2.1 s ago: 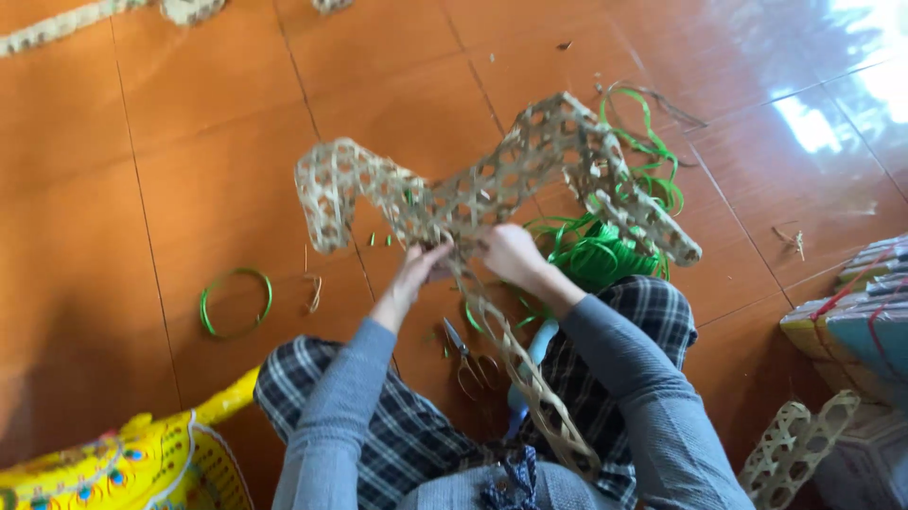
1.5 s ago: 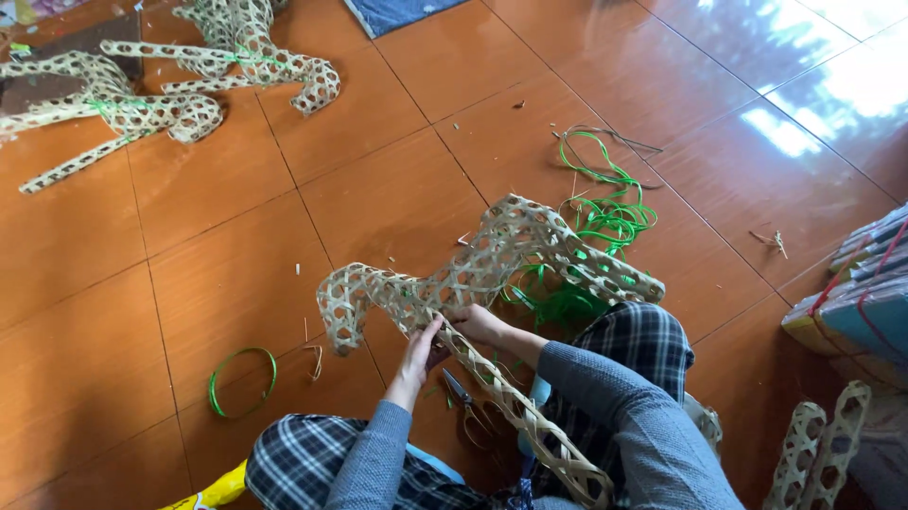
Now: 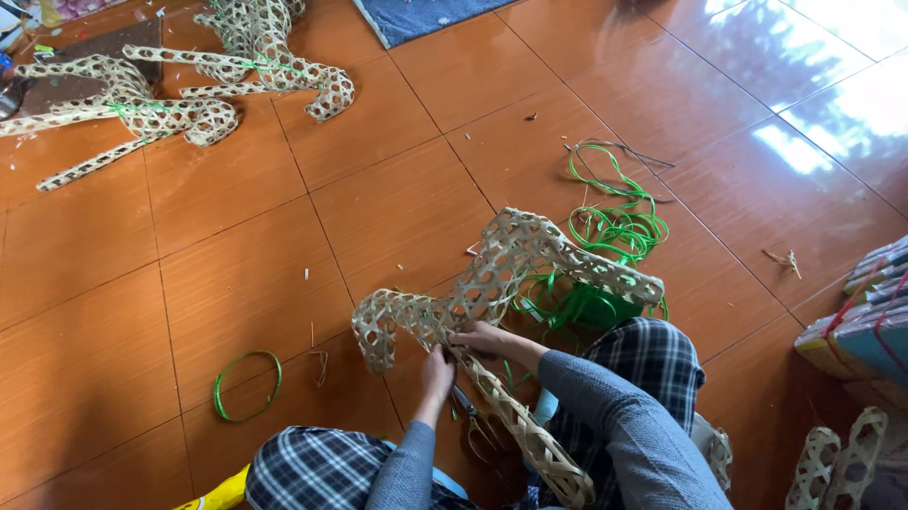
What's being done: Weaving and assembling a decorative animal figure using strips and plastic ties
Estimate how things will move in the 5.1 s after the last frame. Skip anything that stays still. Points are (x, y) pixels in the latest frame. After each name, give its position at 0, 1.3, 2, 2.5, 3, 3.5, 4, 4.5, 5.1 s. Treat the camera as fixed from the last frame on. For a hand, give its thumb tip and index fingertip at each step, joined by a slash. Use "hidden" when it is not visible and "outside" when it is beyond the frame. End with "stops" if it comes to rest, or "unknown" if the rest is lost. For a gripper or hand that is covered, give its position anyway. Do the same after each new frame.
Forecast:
short green plastic tie: hidden (440, 347) (431, 361) (466, 363) (450, 344) (420, 353) (443, 339) (455, 338) (435, 338)
left hand: (448, 364)/(442, 346) (461, 341)/(454, 337) (463, 347)/(453, 349) (457, 354)/(452, 338) (453, 347)/(454, 348) (446, 333)/(443, 346) (447, 335)/(453, 342) stops
right hand: (445, 338)/(456, 345) (433, 332)/(424, 328) (462, 348)/(462, 344) (457, 347)/(451, 342) (456, 345)/(454, 335) (457, 332)/(460, 335) (446, 344)/(449, 344) (448, 352)/(447, 343) (437, 342)/(443, 342)

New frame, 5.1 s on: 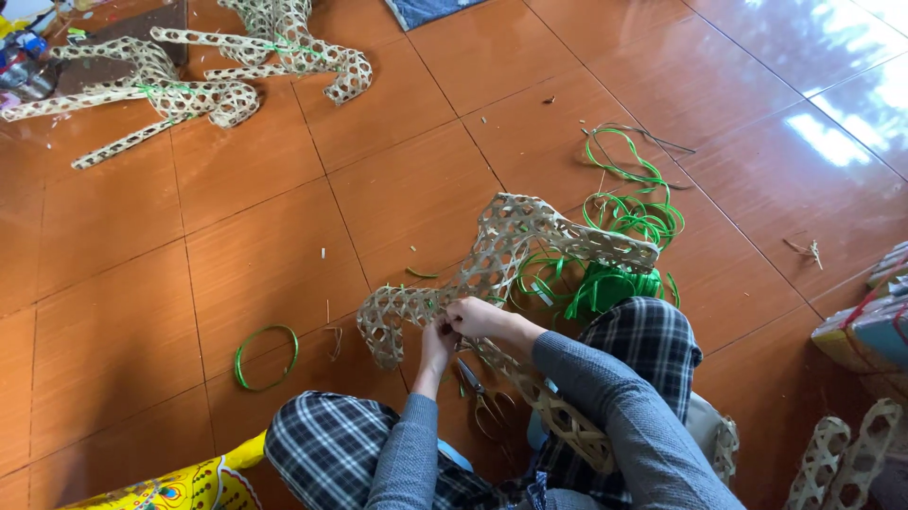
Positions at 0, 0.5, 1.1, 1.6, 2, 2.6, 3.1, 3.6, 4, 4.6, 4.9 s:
woven bamboo horse frame: (482, 273) (485, 275) (485, 285) (482, 285) (490, 283) (488, 265) (476, 281) (466, 283) (465, 284) (461, 276) (450, 278)
metal scissors: (482, 397) (482, 397) (482, 397) (482, 397) (482, 397) (482, 397) (482, 397) (481, 389) (529, 336) (468, 326) (514, 337)
short green plastic tie: (448, 320) hidden hidden hidden hidden hidden (437, 326) (427, 318) (431, 315) (437, 312) (433, 284)
left hand: (460, 323)/(462, 326) (450, 321)/(453, 316) (455, 336)/(437, 318) (454, 338)/(450, 334) (462, 338)/(455, 340) (460, 343)/(456, 344) (442, 310)/(446, 310) (415, 310)/(418, 314) (428, 311)/(430, 314) (446, 311)/(449, 310) (420, 291)/(426, 288)
right hand: (451, 324)/(457, 324) (456, 328)/(454, 322) (441, 337)/(455, 340) (449, 332)/(450, 333) (463, 328)/(460, 320) (460, 310)/(458, 299) (494, 326)/(498, 331) (515, 351)/(518, 347) (544, 359)/(552, 338) (470, 339)/(467, 322) (496, 341)/(507, 339)

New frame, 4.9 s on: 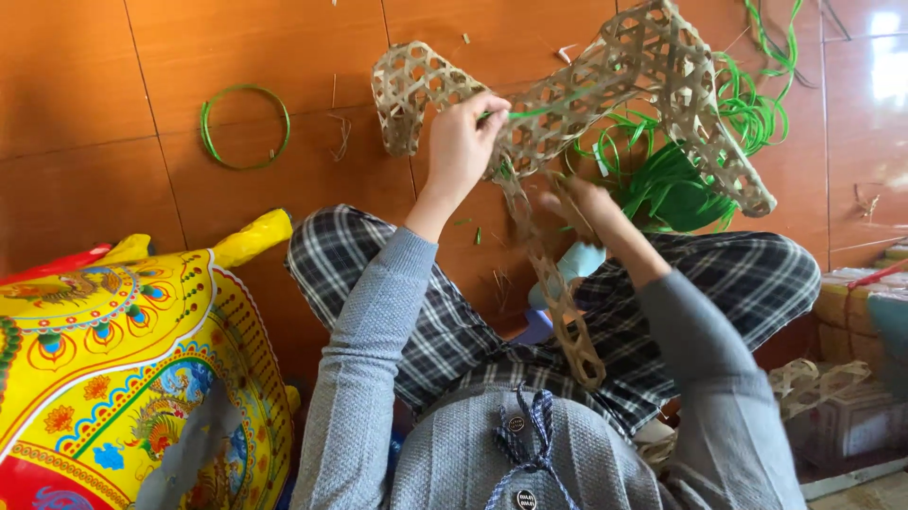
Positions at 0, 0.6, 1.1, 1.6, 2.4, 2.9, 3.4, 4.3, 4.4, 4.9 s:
woven bamboo horse frame: (556, 113) (564, 113) (542, 120) (544, 38) (600, 48) (588, 88) (584, 90) (602, 113) (600, 109) (597, 93)
metal scissors: (567, 203) (508, 227) stops
short green plastic tie: (528, 113) (528, 165) (569, 125) (570, 111) (573, 84) (557, 97) (588, 107) (579, 122) (588, 125) (565, 113)
left hand: (507, 117)/(515, 114) (505, 151)/(504, 144) (457, 117)/(454, 114) (450, 59)/(443, 54) (539, 99)/(539, 91) (535, 82)/(509, 77) (520, 73)/(515, 69) (558, 100)/(538, 82) (552, 98)/(537, 85) (536, 97)/(520, 58)
right hand: (544, 199)/(554, 199) (569, 164)/(576, 168) (590, 144)/(586, 139) (630, 131)/(621, 123) (549, 89)/(541, 81) (530, 107)/(515, 93) (534, 146)/(543, 113) (549, 154)/(584, 96) (558, 155)/(579, 105) (542, 151)/(562, 79)

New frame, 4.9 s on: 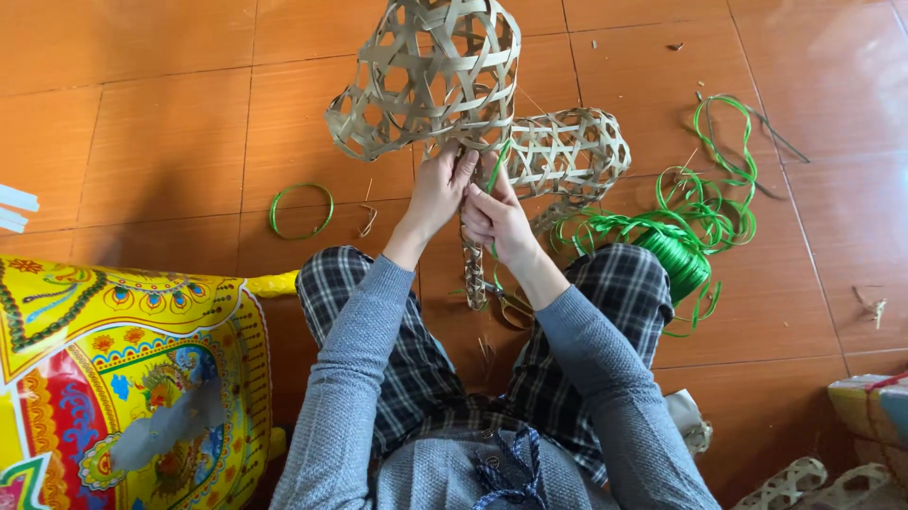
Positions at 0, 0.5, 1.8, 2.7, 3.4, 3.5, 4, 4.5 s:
woven bamboo horse frame: (518, 153) (526, 150) (516, 134) (527, 135) (535, 145) stops
short green plastic tie: (498, 166) (506, 157) (496, 149) hidden hidden hidden hidden (476, 124)
left hand: (476, 154)/(470, 135) (489, 151)/(481, 141) (482, 144)/(480, 152) (483, 141)/(486, 132) (484, 146)/(492, 146) (486, 143)/(497, 142) (475, 138)/(475, 138) (461, 153)/(459, 163)
right hand: (478, 186)/(490, 142) (480, 182)/(495, 134) (519, 163)/(513, 151) (498, 129)/(500, 131) (478, 137)/(484, 144) (480, 135)/(488, 149) (485, 127)/(490, 138) (490, 134)/(496, 135)

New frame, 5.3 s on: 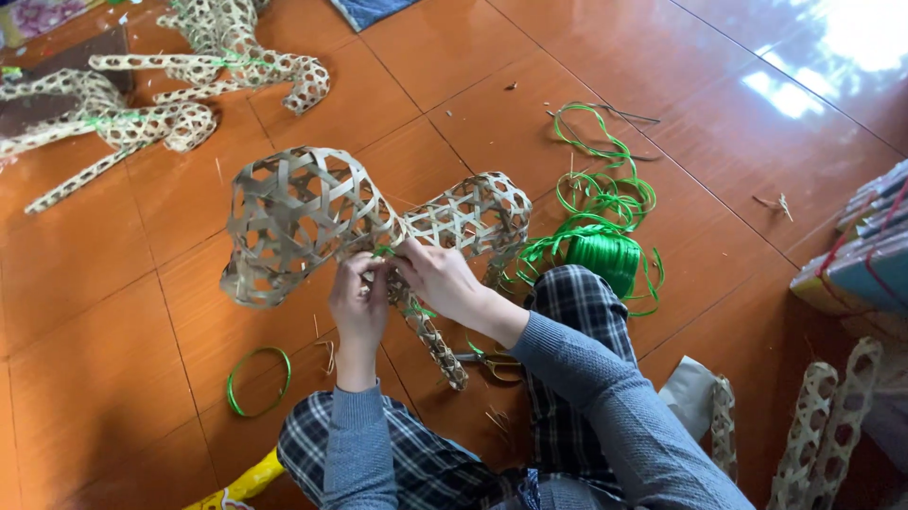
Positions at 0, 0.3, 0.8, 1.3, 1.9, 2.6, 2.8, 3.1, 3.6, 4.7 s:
woven bamboo horse frame: (430, 234) (420, 235) (397, 248) (388, 254) (387, 250) (405, 238) (411, 233) (416, 232) (426, 230) (427, 236)
left hand: (384, 262)/(379, 264) (387, 268)/(383, 265) (391, 277)/(386, 274) (390, 265)/(391, 269) (380, 264)/(380, 263) (395, 272)/(392, 276) (390, 268)/(398, 271) (386, 270)/(396, 270) stops
right hand: (395, 264)/(398, 255) (383, 280)/(381, 275) (383, 271)/(381, 276) (376, 264)/(359, 262) (380, 260)/(374, 258) (400, 244)/(399, 245) (392, 252)/(393, 256) (395, 260)/(390, 259) (423, 257)/(403, 253) (409, 263)/(399, 259)

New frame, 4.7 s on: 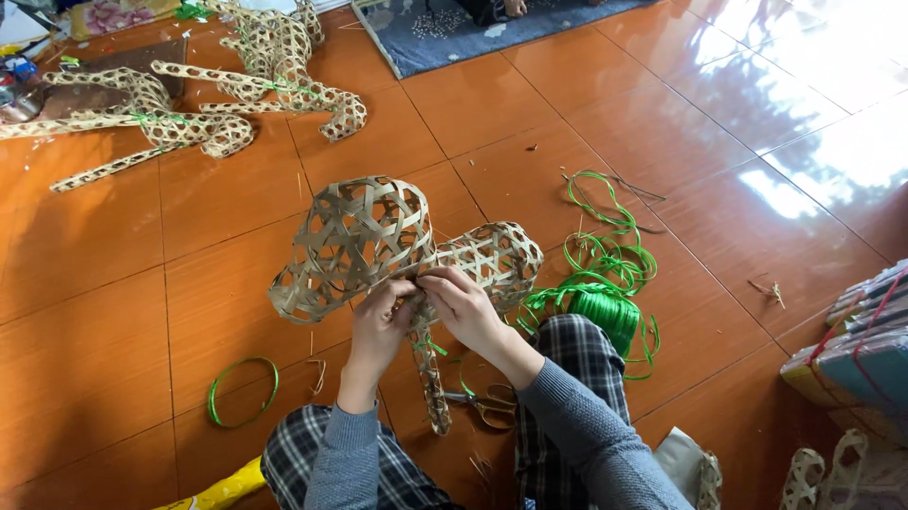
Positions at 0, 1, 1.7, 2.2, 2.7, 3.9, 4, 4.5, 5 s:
woven bamboo horse frame: (448, 266) (447, 267) (436, 271) (423, 274) (437, 261) (419, 258) stops
short green plastic tie: hidden hidden (406, 294) (402, 260) stops
left hand: (413, 295)/(416, 289) (403, 294)/(399, 292) (400, 298)/(398, 307) (401, 296)/(393, 298) (405, 299)/(398, 300) (379, 291)/(375, 304) (368, 289)/(366, 303) (347, 288)/(345, 305) (351, 284)/(350, 303)
right hand: (428, 288)/(419, 283) (420, 288)/(401, 284) (426, 287)/(420, 287) (442, 324)/(444, 324) (420, 397)/(427, 383) (432, 379)/(431, 365) (431, 379)/(431, 364) (432, 377)/(434, 354) (437, 373)/(444, 349)

